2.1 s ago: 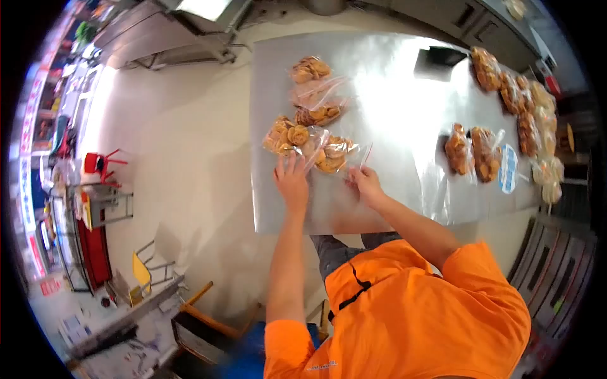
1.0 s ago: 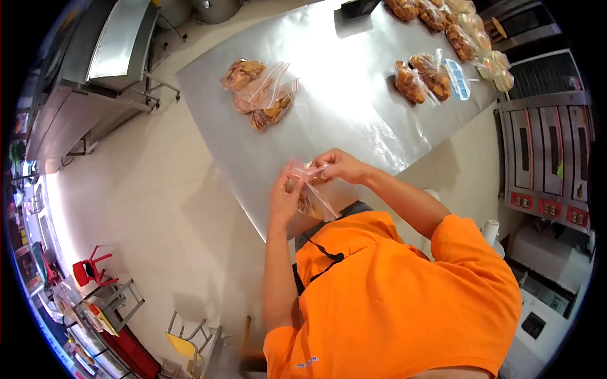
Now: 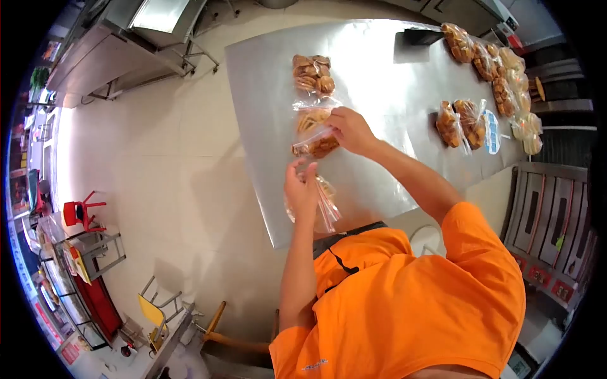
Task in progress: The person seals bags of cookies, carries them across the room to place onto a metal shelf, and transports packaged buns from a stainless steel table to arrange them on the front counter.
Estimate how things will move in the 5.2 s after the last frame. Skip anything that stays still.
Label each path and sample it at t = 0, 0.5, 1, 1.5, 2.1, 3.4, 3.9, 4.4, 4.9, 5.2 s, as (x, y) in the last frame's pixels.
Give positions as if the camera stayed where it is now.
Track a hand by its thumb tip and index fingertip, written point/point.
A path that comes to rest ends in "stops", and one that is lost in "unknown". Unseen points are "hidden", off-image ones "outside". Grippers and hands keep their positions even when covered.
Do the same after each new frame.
pair of zip bags of golden cookies: (313, 201) (304, 194) (314, 193) (325, 217) (322, 224) (307, 282) (268, 304) hidden hidden hidden
zip bag of golden round cookies: (316, 133) (328, 150) (326, 146) (302, 167) (312, 184) (327, 207) (315, 229) (356, 230) (440, 243) (447, 279)
zip bag of loose brown cookies: (313, 76) (313, 76) (321, 80) (326, 83) (360, 158) (337, 257) (326, 290) (404, 301) (448, 314) (444, 340)
left hand: (315, 164)/(299, 158) (321, 155)/(317, 152) (343, 169)/(338, 163) (301, 183)/(306, 183) (308, 175)/(324, 188) (316, 246)/(323, 247) (301, 293)/(293, 279) (387, 303)/(382, 288) (459, 294)/(452, 283) (466, 319)/(460, 314)
right hand: (335, 129)/(329, 127) (350, 150)/(354, 145) (346, 159)/(343, 155) (325, 112)/(335, 117) (346, 175)/(349, 184) (358, 236)/(360, 243) (321, 242)/(300, 241) (391, 294)/(383, 285) (441, 320)/(445, 304) (398, 363)/(403, 353)

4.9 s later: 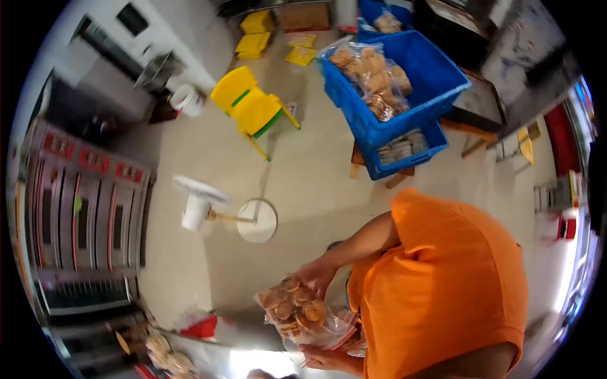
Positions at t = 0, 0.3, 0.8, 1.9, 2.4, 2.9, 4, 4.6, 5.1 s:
zip bag of golden round cookies: (294, 324) (274, 286) (288, 224) hidden hidden hidden hidden hidden hidden
zip bag of loose brown cookies: (297, 307) (290, 270) (305, 214) (313, 159) (317, 159) (321, 161) (328, 153) (320, 164) (324, 162)
zip bag of stacked brown cookies: hidden hidden hidden (435, 50) (429, 74) stops
zip bag of stacked pale cookies: (373, 69) (373, 69) (373, 69) (373, 69) (373, 69) (373, 69) (407, 70) (403, 73) (408, 68)
left hand: (302, 346)/(306, 340) (269, 310)/(274, 304) (273, 243)/(279, 245) (305, 156)/(290, 176) (312, 157)/(297, 173) (323, 162)/(303, 185) (321, 151)/(315, 175) (317, 168)/(303, 186) (323, 162)/(313, 187)
right hand: (298, 286)/(292, 297) (345, 192)/(332, 201) (420, 80)/(416, 85) (450, 42)/(445, 43) (439, 66)/(439, 69) (410, 54)/(412, 51) (415, 66)/(413, 56) (403, 68)/(397, 65) (402, 64)/(400, 61)

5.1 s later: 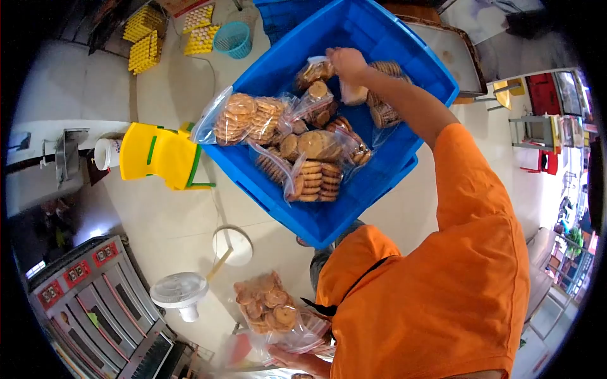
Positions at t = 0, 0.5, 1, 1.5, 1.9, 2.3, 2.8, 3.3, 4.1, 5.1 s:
pair of zip bags of golden cookies: hidden hidden hidden hidden hidden (262, 304) (320, 298) (320, 306) (311, 308) (230, 361)
zip bag of golden round cookies: hidden hidden hidden hidden hidden (269, 289) (327, 245) (315, 258) (342, 226) hidden
zip bag of loose brown cookies: (268, 306) (264, 308) (265, 313) (265, 315) (266, 306) (301, 277) (344, 96) (333, 87) (335, 80) hidden
large zip bag of stacked golden cookies: (247, 119) (247, 119) (247, 119) (264, 105) (272, 102) (272, 102) (272, 102) (272, 102) (272, 102) hidden
left hand: (269, 347)/(270, 344) (265, 349)/(267, 347) (264, 352)/(269, 349) (269, 355)/(271, 350) (264, 352)/(261, 347) (252, 333)/(254, 323) (261, 301)/(278, 327) (272, 294)/(287, 327) (204, 315)/(261, 318) (244, 376)/(236, 375)
right hand: (334, 65)/(330, 57) (315, 105)/(306, 95) (299, 105)/(296, 96) (276, 109)/(266, 79) (285, 106)/(276, 81) (312, 284)/(274, 218) (368, 86)/(349, 86) (327, 149)/(323, 133) (341, 95)/(333, 95) (238, 345)/(248, 352)

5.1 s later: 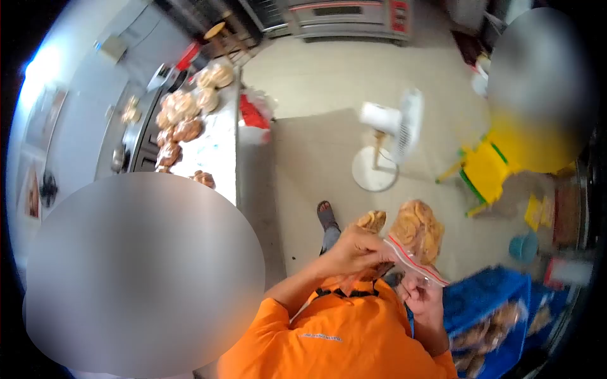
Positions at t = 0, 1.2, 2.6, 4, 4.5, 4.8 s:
pair of zip bags of golden cookies: (408, 237) (291, 4) outside outside outside outside
left hand: (391, 258)/(398, 248) (284, 2)/(281, 5) outside outside outside outside
right hand: (431, 268)/(419, 278) outside/(317, 1) unknown

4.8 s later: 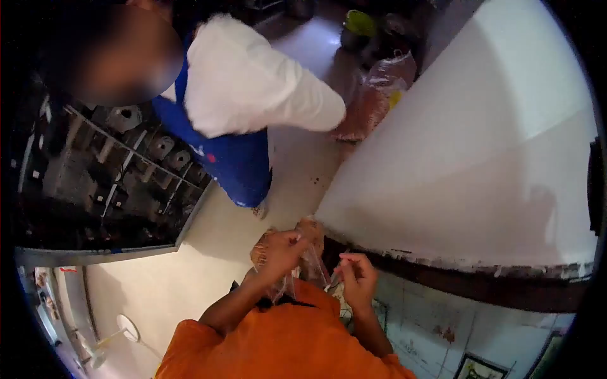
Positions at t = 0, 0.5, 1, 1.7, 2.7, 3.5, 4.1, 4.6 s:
pair of zip bags of golden cookies: (302, 248) (318, 204) (279, 111) (302, 19) outside outside outside outside
left hand: (307, 238)/(303, 247) (314, 174)/(310, 180) (287, 88)/(288, 100) (295, 14)/(297, 20) outside outside outside outside
right hand: (344, 260)/(342, 257) (335, 240)/(334, 236) (311, 188)/(309, 187) (294, 12)/(303, 7) outside outside outside outside

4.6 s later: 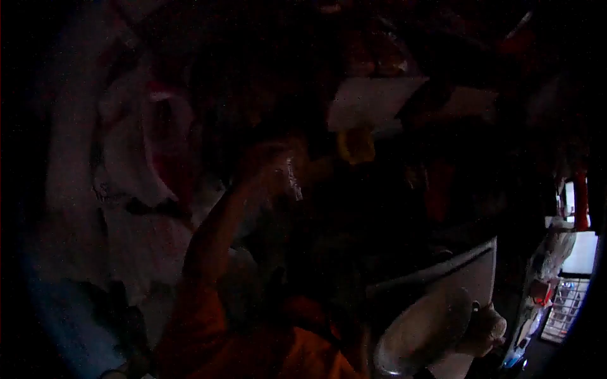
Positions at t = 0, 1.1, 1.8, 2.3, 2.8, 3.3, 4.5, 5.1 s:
left hand: (288, 158)/(292, 162) (333, 239)/(326, 235) outside outside outside outside outside outside
right hand: (374, 316)/(378, 309) (338, 336)/(334, 333) unknown

